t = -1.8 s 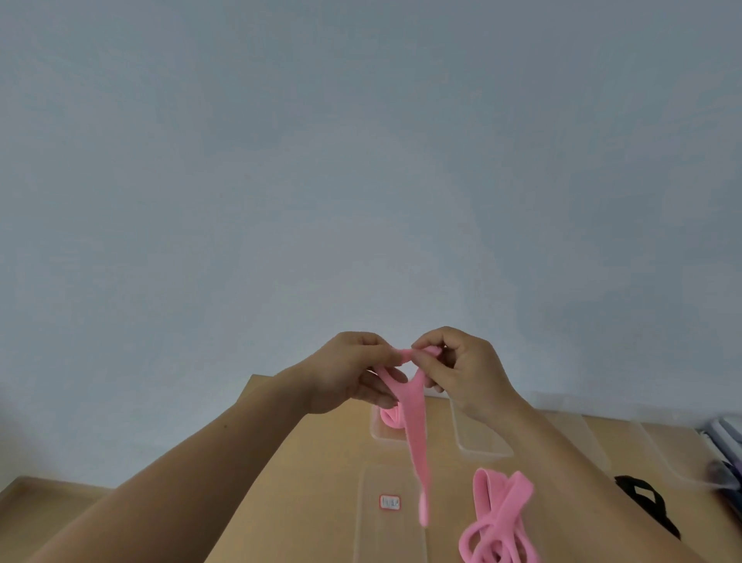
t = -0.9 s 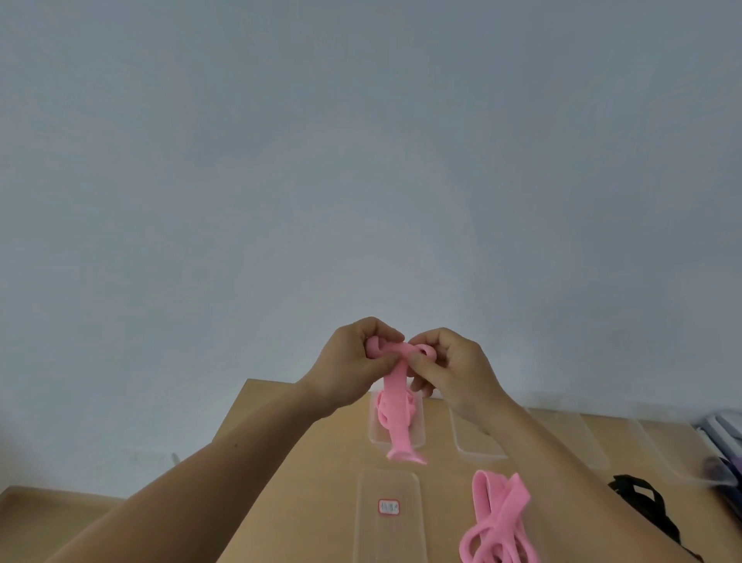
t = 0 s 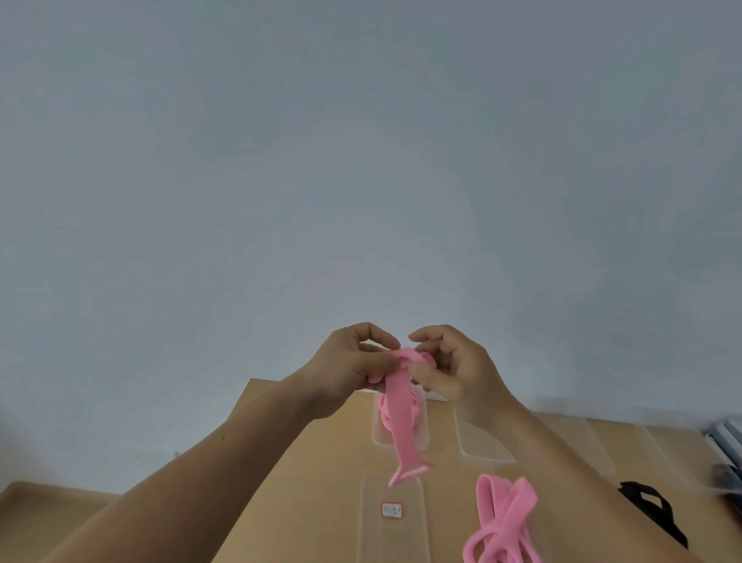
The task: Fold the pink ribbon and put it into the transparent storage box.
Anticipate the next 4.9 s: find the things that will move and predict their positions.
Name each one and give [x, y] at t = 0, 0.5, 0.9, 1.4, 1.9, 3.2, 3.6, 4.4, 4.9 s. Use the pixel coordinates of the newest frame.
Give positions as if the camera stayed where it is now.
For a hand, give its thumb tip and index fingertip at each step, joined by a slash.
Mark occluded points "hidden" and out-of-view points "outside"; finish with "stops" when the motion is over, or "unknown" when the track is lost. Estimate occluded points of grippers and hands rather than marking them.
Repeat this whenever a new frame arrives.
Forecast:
pink figure-eight ribbon: [399, 385] [406, 386] [409, 381] [403, 378] [403, 389] [407, 381] [407, 381] [404, 372] [401, 370]
left hand: [398, 364]/[396, 354] [410, 362]/[401, 359] [413, 357]/[408, 353] [408, 369]/[404, 356] [408, 360]/[401, 356] [410, 368]/[400, 337] [402, 361]/[402, 364] [404, 376]/[402, 367] [401, 381]/[397, 363]
right hand: [411, 365]/[411, 344] [416, 358]/[414, 350] [415, 368]/[413, 348] [409, 356]/[415, 344] [404, 368]/[411, 347] [411, 344]/[416, 356] [404, 371]/[412, 348] [403, 364]/[407, 349] [411, 358]/[405, 359]

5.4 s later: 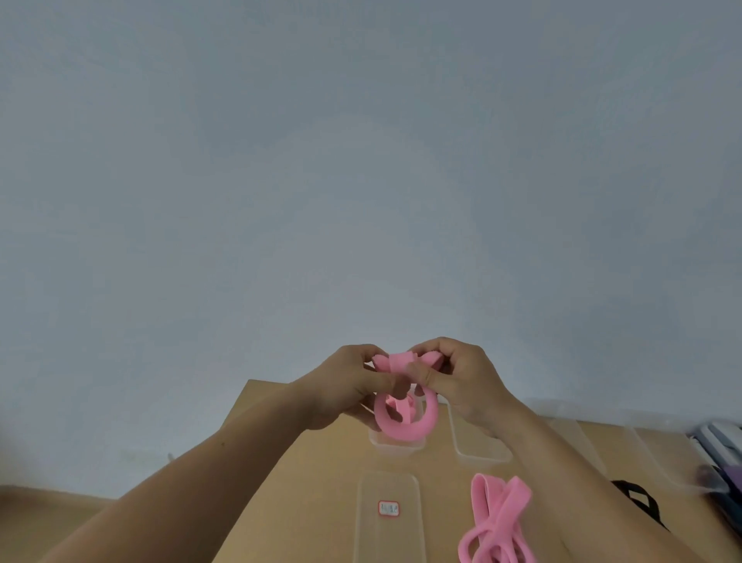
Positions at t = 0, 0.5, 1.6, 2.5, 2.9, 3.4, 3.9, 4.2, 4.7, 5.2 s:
pink figure-eight ribbon: [402, 367] [406, 371] [407, 365] [373, 398] [410, 416] [393, 435] [392, 439] [393, 440] [395, 433] [401, 432]
left hand: [406, 391]/[400, 380] [400, 371]/[394, 357] [397, 355]/[392, 349] [366, 385]/[373, 394] [365, 409]/[366, 405] [375, 426]/[373, 419] [384, 436]/[386, 429] [384, 434]/[384, 427] [384, 424]/[384, 411] [361, 451]/[367, 439]
right hand: [402, 366]/[407, 359] [409, 387]/[409, 356] [411, 361]/[415, 351] [378, 417]/[378, 391] [419, 432]/[419, 413] [390, 428]/[392, 420] [399, 434]/[404, 426] [403, 435]/[402, 439] [398, 431]/[403, 439] [405, 469]/[407, 469]

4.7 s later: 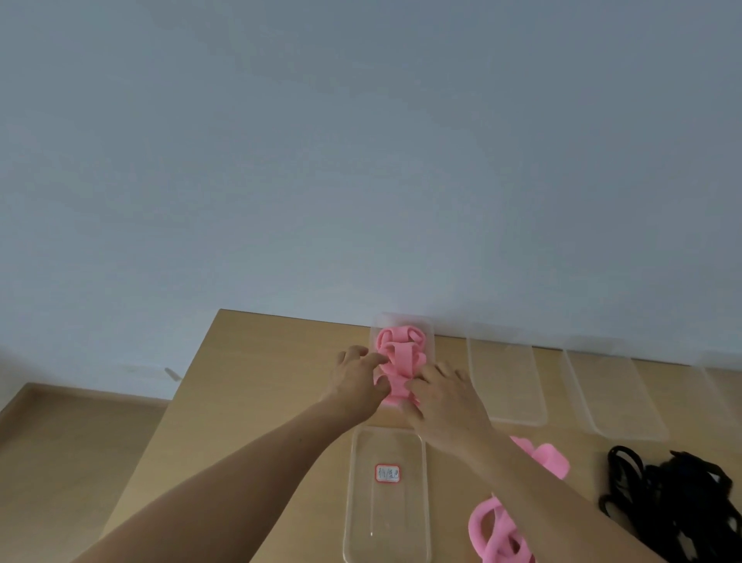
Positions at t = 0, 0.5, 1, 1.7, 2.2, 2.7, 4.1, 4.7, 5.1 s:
transparent box lid with label: [387, 491] [387, 491] [387, 492] [400, 418] [397, 361] [403, 363] stops
left hand: [383, 376]/[385, 356] [353, 415]/[361, 396] [333, 457]/[343, 437] [343, 387]/[346, 389] [363, 340]/[361, 347] [370, 343]/[370, 350] [422, 355]/[411, 320] [424, 359]/[408, 321] [418, 350]/[407, 318]
right hand: [400, 394]/[407, 394] [408, 443]/[411, 437] [366, 491]/[427, 472] [413, 394]/[422, 402] [414, 331]/[427, 341] [421, 329]/[437, 341] [427, 329]/[438, 336] [436, 323]/[433, 341] [438, 368]/[438, 390]

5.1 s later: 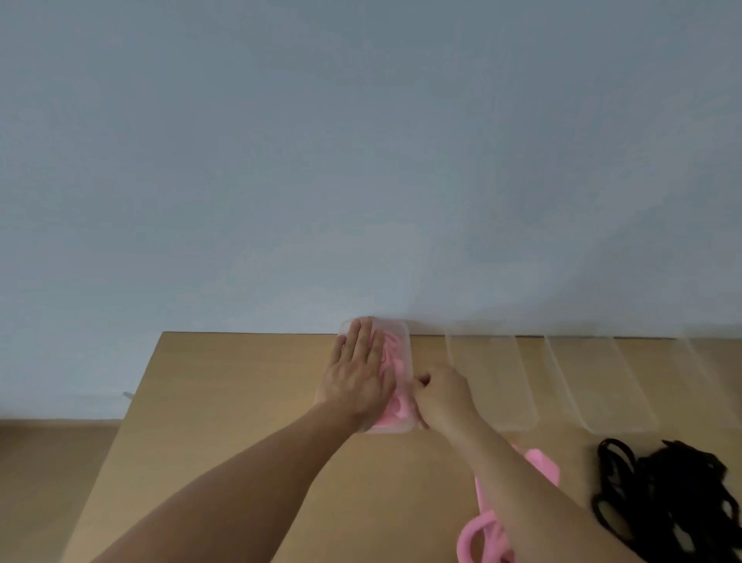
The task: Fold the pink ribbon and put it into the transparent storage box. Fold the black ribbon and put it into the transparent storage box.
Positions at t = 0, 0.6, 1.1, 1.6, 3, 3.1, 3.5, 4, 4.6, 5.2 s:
transparent box lid with label: [376, 375] [381, 379] [387, 388] [431, 465] stops
pink figure-eight ribbon: [488, 522] [488, 522] [488, 522] [518, 562] outside outside outside outside outside [644, 519]
left hand: [389, 360]/[375, 323] [391, 362]/[374, 328] [395, 372]/[377, 332] [459, 497]/[473, 458] [675, 454]/[668, 439] [690, 453]/[674, 450] [703, 442]/[654, 430] [689, 456]/[647, 431] [698, 446]/[672, 420] [658, 413]/[651, 395]
right hand: [413, 377]/[415, 403] [406, 404]/[413, 418] [439, 411]/[437, 416] outside outside/[723, 473] outside/[708, 458] outside [712, 433]/[701, 445] [692, 419]/[698, 427] [692, 414]/[675, 396]

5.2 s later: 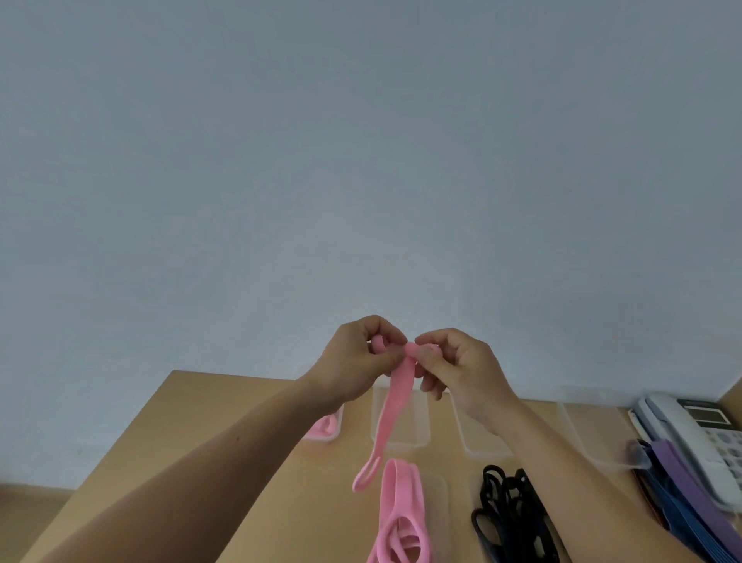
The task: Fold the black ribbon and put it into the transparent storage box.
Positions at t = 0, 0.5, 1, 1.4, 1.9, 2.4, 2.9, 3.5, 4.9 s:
pink figure-eight ribbon: [394, 402] [397, 401] [403, 395] [398, 395] [399, 391] [397, 396] [396, 392] [394, 393] [400, 383]
right hand: [413, 349]/[415, 347] [405, 347]/[409, 340] [409, 351]/[405, 339] [409, 353]/[411, 336] [405, 342]/[404, 339] [404, 361]/[404, 350] [402, 351]/[408, 344] [402, 366]/[407, 357] [399, 346]/[404, 351]

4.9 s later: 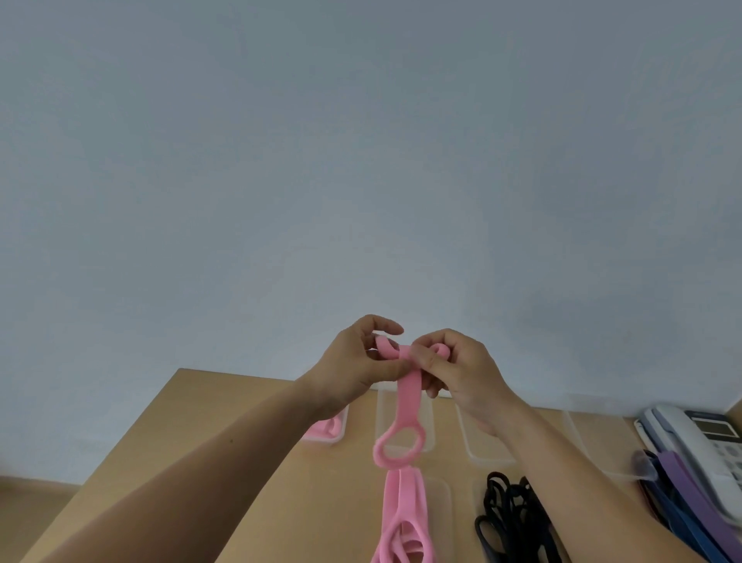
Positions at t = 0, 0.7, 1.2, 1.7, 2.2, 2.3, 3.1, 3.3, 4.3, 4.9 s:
pink figure-eight ribbon: [408, 387] [410, 383] [409, 378] [406, 379] [405, 373] [405, 371] [404, 373] [405, 368] [414, 360] [403, 354]
left hand: [410, 365]/[401, 339] [404, 364]/[404, 347] [406, 375]/[402, 349] [400, 363]/[401, 364] [405, 375]/[402, 351] [408, 374]/[400, 344] [399, 370]/[400, 372] [406, 375]/[402, 356] [402, 358]/[391, 357] [394, 360]/[381, 354]
right hand: [408, 350]/[412, 355] [414, 349]/[415, 343] [413, 346]/[413, 355] [401, 369]/[406, 348] [407, 350]/[414, 376] [406, 348]/[412, 371] [399, 387]/[406, 355] [408, 364]/[410, 349] [423, 341]/[420, 348] [413, 333]/[409, 344]

